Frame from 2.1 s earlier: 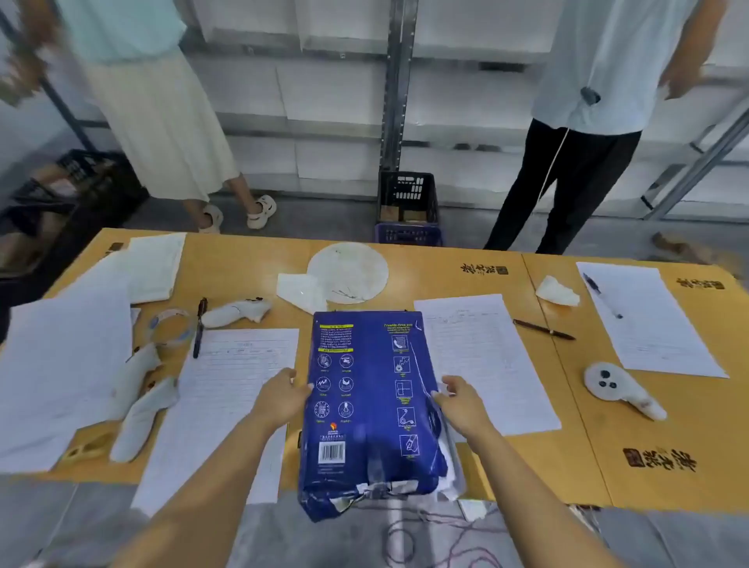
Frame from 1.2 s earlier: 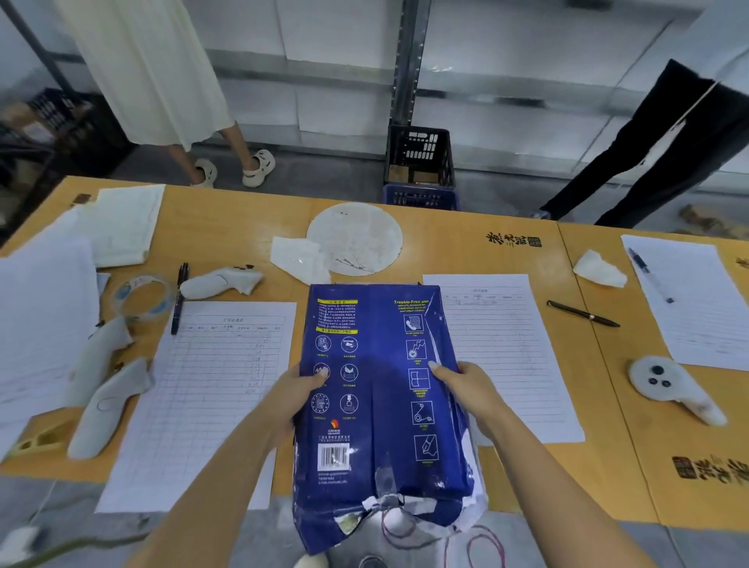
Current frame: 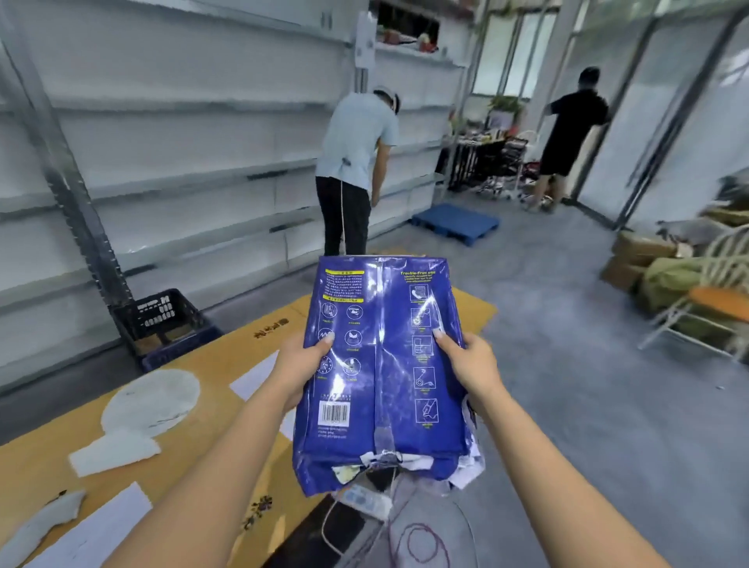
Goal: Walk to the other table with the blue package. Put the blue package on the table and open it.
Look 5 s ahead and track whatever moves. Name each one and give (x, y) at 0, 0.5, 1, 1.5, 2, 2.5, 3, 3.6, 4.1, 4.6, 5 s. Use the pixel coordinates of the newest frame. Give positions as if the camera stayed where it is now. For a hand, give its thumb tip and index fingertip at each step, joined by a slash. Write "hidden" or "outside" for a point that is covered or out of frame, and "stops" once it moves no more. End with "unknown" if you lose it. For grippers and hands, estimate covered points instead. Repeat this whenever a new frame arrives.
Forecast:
blue paper package: (382, 363) (639, 480) outside hidden hidden hidden hidden hidden hidden hidden hidden
left hand: (333, 336)/(337, 334) (574, 405)/(567, 402) outside unknown
right hand: (434, 330)/(433, 337) outside unknown

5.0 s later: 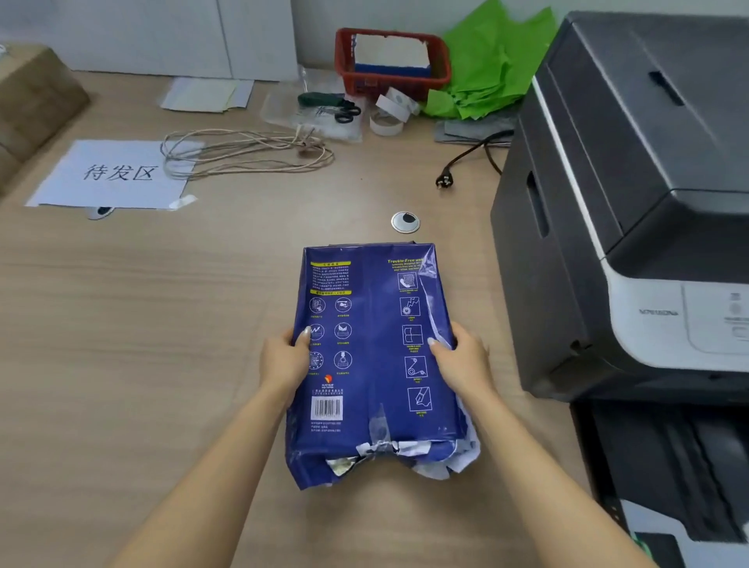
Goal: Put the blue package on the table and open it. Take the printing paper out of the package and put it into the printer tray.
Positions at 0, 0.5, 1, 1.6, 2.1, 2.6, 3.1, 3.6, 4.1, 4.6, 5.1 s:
white printing paper: hidden hidden hidden hidden hidden (419, 419) (415, 425) (395, 481) outside outside outside
left hand: (308, 328)/(315, 327) (337, 393)/(336, 375) (345, 445)/(352, 440) (349, 432)/(357, 396) (378, 469)/(378, 441) (368, 421)/(367, 420) (370, 421)/(368, 418) (337, 442)/(323, 432) outside outside outside
right hand: (430, 340)/(425, 331) (457, 384)/(453, 370) (372, 425)/(395, 429) (382, 455)/(376, 457) (441, 502)/(431, 487) (468, 442)/(458, 438) (461, 430)/(461, 424) (486, 499)/(491, 503) outside outside outside

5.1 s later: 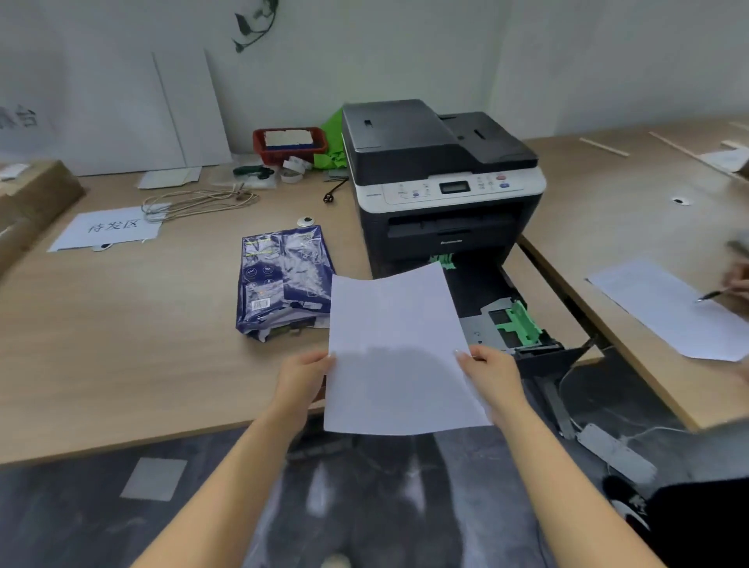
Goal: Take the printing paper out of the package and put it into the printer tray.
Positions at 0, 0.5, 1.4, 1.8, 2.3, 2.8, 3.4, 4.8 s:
white printing paper: (398, 354) (474, 326) (476, 300) (468, 305) stops
black printer paper tray: (497, 322) (497, 322) (497, 322) (497, 322) (497, 322) (497, 322) (472, 322) (452, 286)
left hand: (333, 357)/(346, 356) (417, 323)/(426, 328) (437, 305)/(451, 307) (433, 309)/(423, 309) (434, 325)/(423, 324) (437, 334)/(423, 332) (451, 337)/(425, 320) (408, 294)/(394, 305)
right hand: (458, 353)/(459, 372) (519, 332)/(521, 348) (513, 293)/(514, 295) (502, 302)/(510, 295) (525, 323)/(530, 320) (527, 324)/(526, 319) (526, 324)/(533, 307) (500, 280)/(535, 276)

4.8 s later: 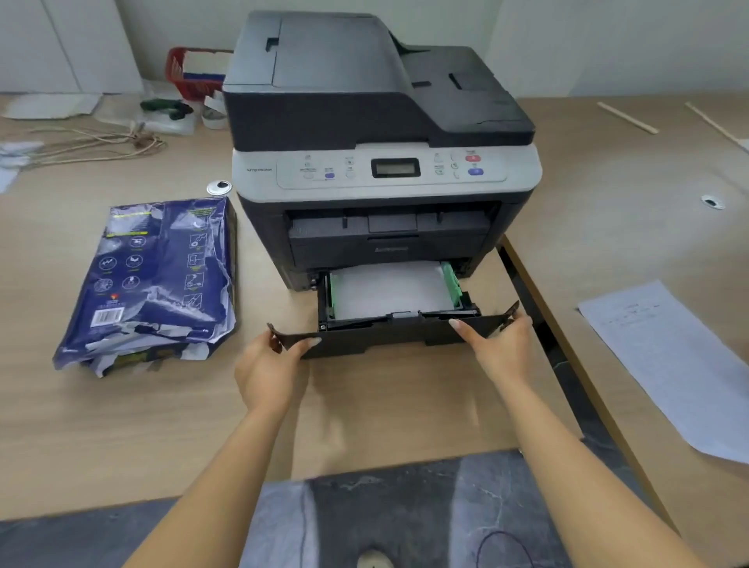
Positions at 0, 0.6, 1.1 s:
black printer paper tray: (392, 310) (384, 281) (386, 274)
left hand: (312, 331)/(293, 343) (311, 280)/(295, 288) (315, 271)/(297, 277)
right hand: (454, 317)/(507, 310) (435, 270)/(473, 271) (439, 266)/(480, 256)

